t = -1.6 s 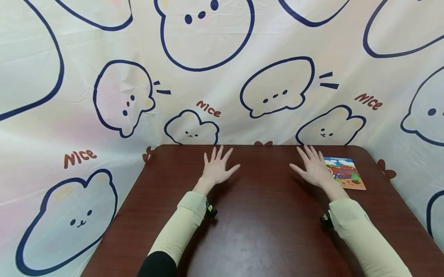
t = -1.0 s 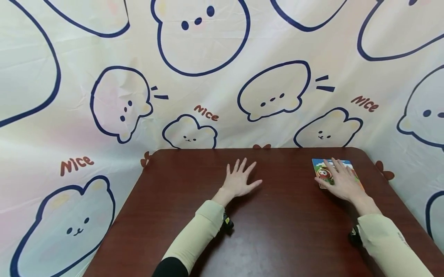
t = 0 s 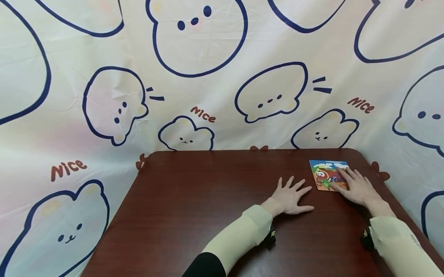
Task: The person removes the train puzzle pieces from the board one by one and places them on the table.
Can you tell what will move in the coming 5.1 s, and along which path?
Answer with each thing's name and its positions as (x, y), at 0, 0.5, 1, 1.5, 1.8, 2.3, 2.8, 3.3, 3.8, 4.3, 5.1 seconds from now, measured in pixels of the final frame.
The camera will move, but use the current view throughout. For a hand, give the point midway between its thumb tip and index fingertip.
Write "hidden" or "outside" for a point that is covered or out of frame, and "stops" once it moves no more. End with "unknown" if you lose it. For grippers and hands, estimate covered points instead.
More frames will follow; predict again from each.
colorful train puzzle board: (333, 175) (333, 175) (326, 179) (311, 181) (299, 182) (280, 185) (268, 190) (268, 191) (267, 190) (258, 190) (243, 191)
left hand: (309, 197) (314, 197) (311, 199) (297, 204) (286, 206) (266, 210) (252, 215) (250, 205) (255, 191) (244, 192) (230, 193)
right hand: (332, 176) (330, 178) (324, 182) (309, 186) (297, 188) (277, 191) (266, 195) (272, 190) (277, 192) (266, 192) (251, 192)

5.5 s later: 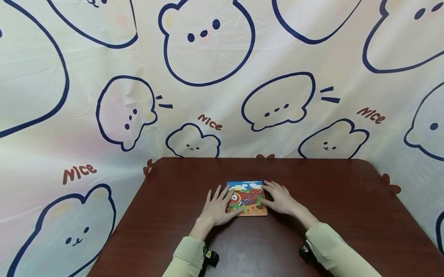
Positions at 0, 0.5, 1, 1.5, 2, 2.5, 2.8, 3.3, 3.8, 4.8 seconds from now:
right hand: (255, 193) (253, 190) (249, 189) (247, 189) (247, 188) (246, 187) (245, 188) (248, 186) (250, 186) (257, 184)

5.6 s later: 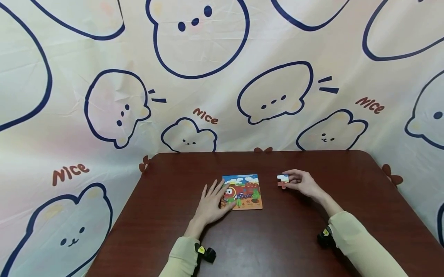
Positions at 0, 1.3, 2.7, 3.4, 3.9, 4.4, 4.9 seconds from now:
white and red corner puzzle piece: (283, 181) (294, 180) hidden (294, 182) stops
right hand: (279, 179) (292, 180) (274, 171) (242, 172) (237, 177) stops

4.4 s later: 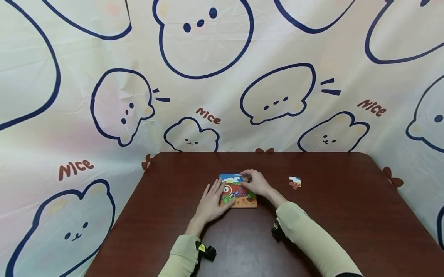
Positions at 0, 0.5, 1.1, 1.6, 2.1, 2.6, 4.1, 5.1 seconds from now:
blue sky and cloud edge puzzle piece: (237, 179) (237, 179) (236, 179) (237, 179) (237, 178) (236, 179) (250, 175) (272, 176)
right hand: (235, 179) (237, 179) (235, 181) (234, 179) (235, 179) (233, 179) (248, 174) (269, 176)

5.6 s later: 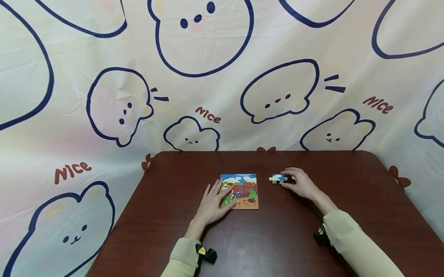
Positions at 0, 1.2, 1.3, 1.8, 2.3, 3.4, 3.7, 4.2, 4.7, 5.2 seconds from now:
blue and green corner puzzle piece: (227, 180) (227, 180) (227, 180) (227, 180) (223, 181) (223, 180) (224, 180) (226, 179) (240, 175) (259, 176)
left hand: (230, 194) (222, 191) (221, 191) (217, 192) unknown
right hand: (277, 179) (258, 171) (251, 171) (227, 178) (223, 181) (221, 180) (221, 180) (224, 178) (236, 173) (256, 174)

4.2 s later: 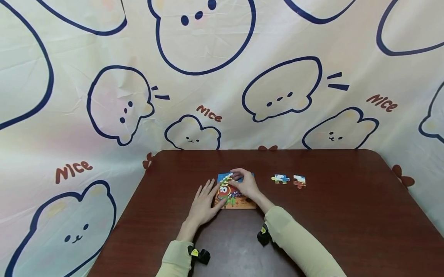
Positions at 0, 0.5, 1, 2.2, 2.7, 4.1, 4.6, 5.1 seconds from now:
blue and green corner puzzle piece: (228, 178) (241, 174) (260, 175) (266, 179) stops
right hand: (225, 177) (238, 172) (257, 173) (264, 177) (251, 183) (242, 189) (240, 192) (240, 192)

